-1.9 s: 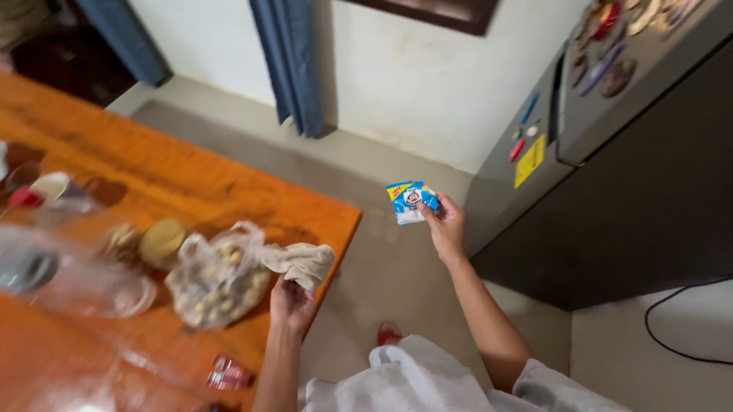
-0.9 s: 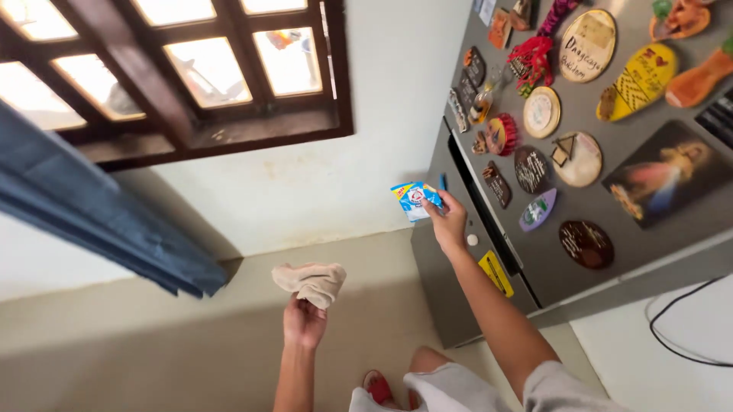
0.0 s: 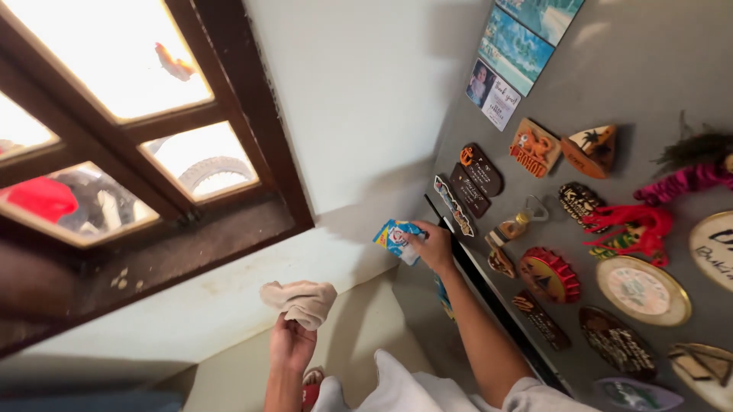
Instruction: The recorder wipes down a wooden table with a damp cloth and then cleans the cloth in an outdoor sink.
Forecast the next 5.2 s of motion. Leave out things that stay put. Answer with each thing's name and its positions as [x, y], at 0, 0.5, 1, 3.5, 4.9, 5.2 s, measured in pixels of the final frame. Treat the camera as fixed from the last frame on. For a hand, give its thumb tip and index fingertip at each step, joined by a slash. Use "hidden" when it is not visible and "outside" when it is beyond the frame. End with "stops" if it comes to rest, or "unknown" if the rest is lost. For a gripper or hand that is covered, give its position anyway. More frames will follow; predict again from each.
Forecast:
beige cloth: [300, 301] [293, 277] [273, 296] outside outside outside
blue and white milk sachet: [400, 239] [368, 256] [341, 326] [373, 333] [367, 324] [367, 324]
grey lower fridge door: [447, 303] [476, 349] [480, 384] [399, 382] stops
left hand: [283, 308]/[295, 299] [275, 281]/[287, 272] [256, 295]/[272, 289] outside outside outside
right hand: [404, 233]/[411, 223] [379, 254]/[388, 243] [359, 325]/[365, 314] [378, 333]/[372, 329] [380, 321]/[383, 322] [375, 323]/[379, 323]

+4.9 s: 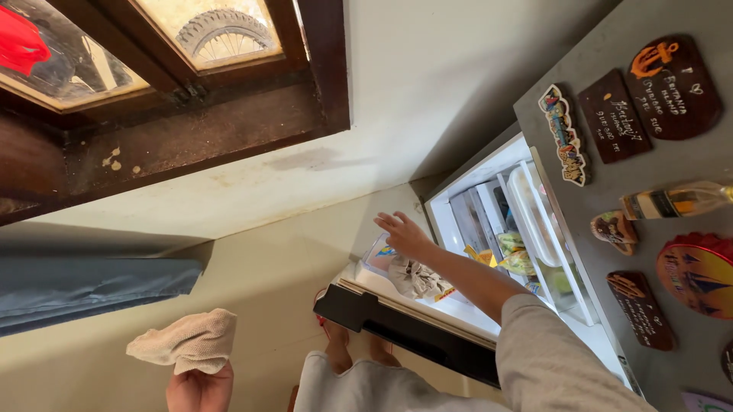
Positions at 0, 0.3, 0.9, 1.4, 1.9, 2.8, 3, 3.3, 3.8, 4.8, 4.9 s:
beige cloth: [189, 341] [189, 341] [208, 304] [254, 283] [284, 237] [384, 210] [430, 261] [504, 374] outside outside outside
grey lower fridge door: [412, 326] [412, 326] [412, 326] [469, 366] [510, 337] [489, 280] [489, 280] [489, 280] hidden hidden hidden
left hand: [177, 346]/[189, 324] [176, 348]/[187, 327] [199, 310]/[207, 295] [240, 291]/[248, 281] [269, 241]/[280, 233] [368, 202]/[381, 207] [420, 247]/[430, 255] [501, 349]/[508, 364] outside outside outside
right hand: [396, 244]/[400, 246] [390, 245]/[394, 245] [393, 264]/[399, 256] [405, 330]/[410, 317] [429, 278]/[438, 257] [469, 330]/[487, 317] outside/[506, 411] outside outside outside outside

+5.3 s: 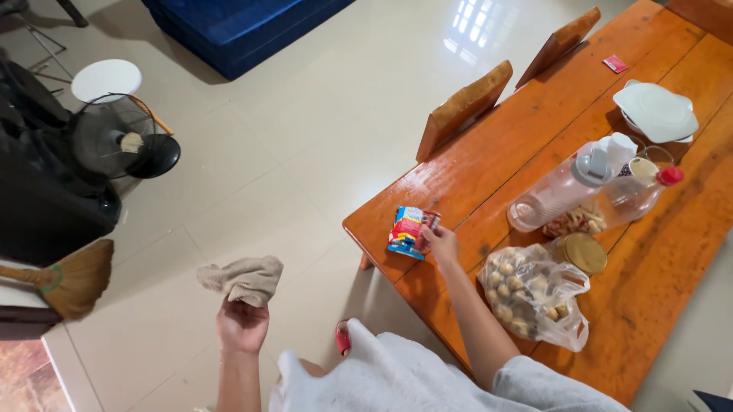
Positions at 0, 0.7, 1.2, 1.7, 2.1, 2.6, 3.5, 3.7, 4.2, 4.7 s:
beige cloth: [244, 279] [188, 217] [29, 240] outside outside outside outside outside outside outside
small red sachet: [429, 225] [403, 226] [179, 174] outside outside outside outside outside outside outside
blue and red snack packet: [408, 232] [401, 229] [165, 172] outside outside outside outside outside outside outside
left hand: [231, 288]/[238, 281] [175, 222]/[181, 214] [15, 252]/[24, 239] outside outside outside outside outside outside outside
right hand: [422, 228]/[420, 230] [395, 226]/[418, 223] [164, 178]/[195, 161] outside outside outside outside outside outside outside

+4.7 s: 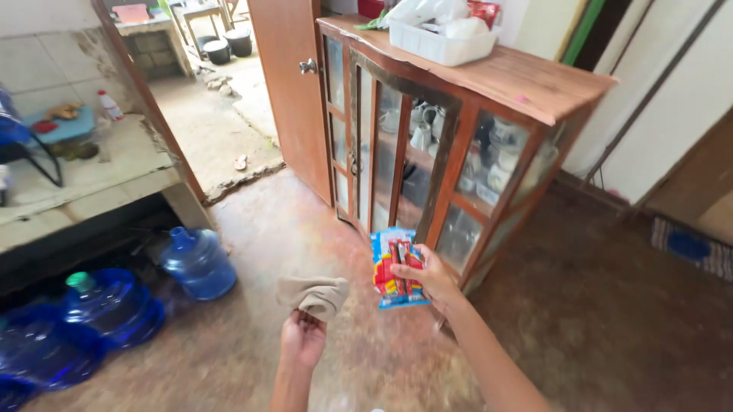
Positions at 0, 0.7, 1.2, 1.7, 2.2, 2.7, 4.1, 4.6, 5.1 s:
beige cloth: [315, 295] [334, 156] [356, 137] [371, 126] [363, 118] [351, 124] [255, 80] [234, 66] [216, 56]
small red sachet: [402, 265] [421, 16] [429, 15] [421, 18] [420, 16] hidden hidden hidden hidden
blue and red snack packet: [399, 268] [413, 6] [426, 6] [420, 13] [413, 8] [413, 8] hidden hidden hidden
left hand: [299, 302]/[307, 297] [321, 158]/[330, 156] [344, 138]/[352, 136] [360, 127]/[366, 126] [352, 118]/[360, 117] [341, 123]/[347, 123] [247, 96]/[252, 92] [217, 80]/[224, 76] [190, 68]/[196, 65]
right hand: [395, 263]/[402, 249] [411, 17]/[430, 3] [422, 21]/outside [416, 21]/[426, 8] [419, 28]/[422, 6] [410, 16]/[402, 15] [256, 71]/[248, 67] [238, 60]/[234, 62] [222, 50]/[218, 53]

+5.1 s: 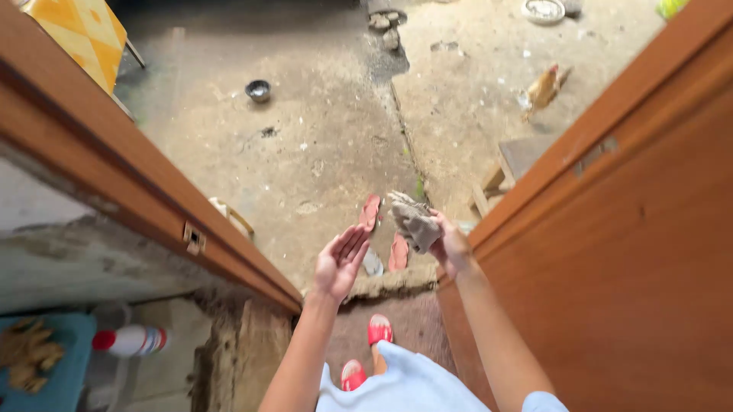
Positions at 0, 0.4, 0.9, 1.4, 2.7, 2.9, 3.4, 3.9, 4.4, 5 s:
beige cloth: [413, 222] [359, 179] [317, 152] [269, 113] [233, 160] [222, 163] [172, 154] [171, 168] [201, 140] [276, 49]
left hand: [337, 242]/[353, 233] [292, 208]/[307, 198] [246, 175]/[261, 165] [229, 169]/[238, 158] [207, 225]/[198, 210] [204, 227]/[194, 213] [171, 208]/[161, 196] [174, 224]/[164, 215] [183, 180]/[177, 168] [228, 71]/[233, 62]
right hand: [437, 217]/[421, 210] [378, 169]/[365, 165] [335, 142]/[324, 139] [282, 103]/[270, 103] [233, 138]/[224, 152] [218, 143]/[209, 156] [167, 135]/[159, 150] [165, 150]/[158, 164] [202, 123]/[193, 133] [284, 39]/[276, 42]

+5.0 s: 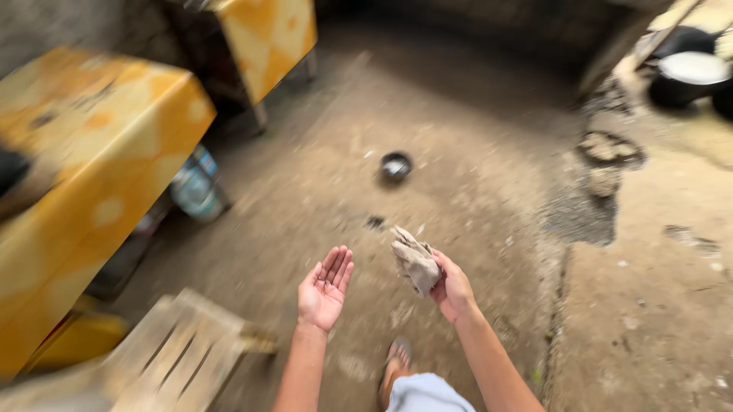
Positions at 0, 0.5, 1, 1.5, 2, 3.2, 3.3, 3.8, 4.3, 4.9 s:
beige cloth: [416, 261] [489, 159] [526, 111] [589, 55] [606, 19] [690, 22] [680, 37] outside outside outside
left hand: [320, 263]/[337, 250] [411, 139]/[426, 134] [471, 63]/[486, 63] [522, 26]/[535, 25] outside outside outside outside outside outside
right hand: [437, 255]/[422, 246] [510, 158]/[501, 152] [544, 111]/[538, 112] [607, 54]/[601, 55] [623, 16]/[616, 17] [707, 18]/[699, 24] [696, 34]/[687, 40] outside outside outside

